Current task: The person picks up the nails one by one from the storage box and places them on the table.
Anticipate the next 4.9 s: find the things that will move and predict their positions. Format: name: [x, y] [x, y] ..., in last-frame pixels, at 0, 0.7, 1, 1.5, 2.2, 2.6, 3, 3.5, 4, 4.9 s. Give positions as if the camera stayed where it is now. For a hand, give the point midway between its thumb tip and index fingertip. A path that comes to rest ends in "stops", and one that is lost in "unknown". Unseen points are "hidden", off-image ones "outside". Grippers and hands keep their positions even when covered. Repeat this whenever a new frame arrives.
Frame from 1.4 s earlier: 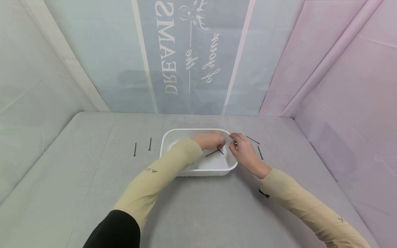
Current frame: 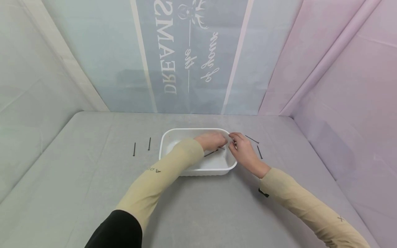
long black nail: [220, 147] [220, 144] [220, 142] [220, 141] [216, 138] [214, 136] [211, 134] [205, 128] [196, 125] [177, 120]
left hand: [222, 147] [221, 144] [223, 142] [223, 140] [217, 138] [214, 136] [210, 135] [205, 128] [196, 125] [177, 121]

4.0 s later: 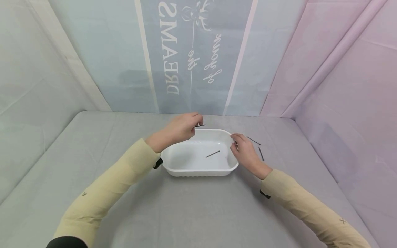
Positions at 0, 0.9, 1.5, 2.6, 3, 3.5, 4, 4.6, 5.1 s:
long black nail: [199, 126] [180, 121] [164, 118] [148, 119] [146, 121] [145, 121] [144, 125] [143, 131] [144, 134]
left hand: [198, 126] [180, 122] [165, 119] [148, 120] [147, 121] [145, 123] [144, 125] [144, 129] [144, 133]

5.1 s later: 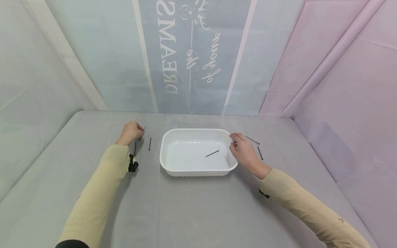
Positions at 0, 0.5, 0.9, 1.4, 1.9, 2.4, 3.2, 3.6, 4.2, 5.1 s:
left hand: [142, 133] [143, 135] [142, 138] [141, 137] [145, 126] [154, 121] [173, 118] [180, 119] [191, 123] [206, 125]

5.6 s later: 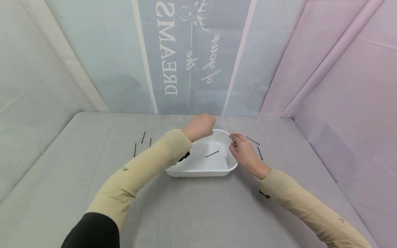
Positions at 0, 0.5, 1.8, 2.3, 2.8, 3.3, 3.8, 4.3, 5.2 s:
left hand: [212, 130] [216, 137] [220, 148] stops

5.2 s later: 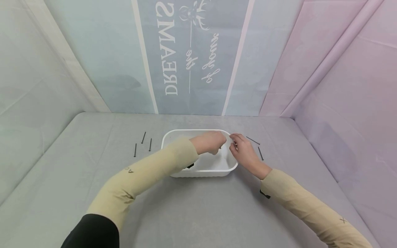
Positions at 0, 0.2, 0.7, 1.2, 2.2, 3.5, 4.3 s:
long black nail: [219, 148] [219, 148] [216, 148] [211, 144] [191, 133] [147, 117] [134, 120]
left hand: [220, 149] [220, 150] [217, 150] [211, 147] [192, 135] [149, 114] [135, 117]

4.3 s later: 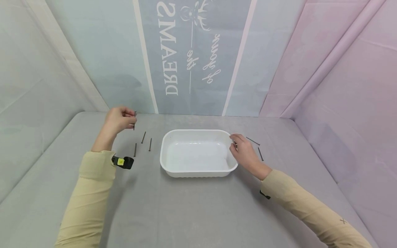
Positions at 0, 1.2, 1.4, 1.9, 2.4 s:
long black nail: [135, 121] [130, 134] [130, 134] [130, 138] [130, 140]
left hand: [136, 117] [130, 131] [129, 133] [129, 137] [129, 140]

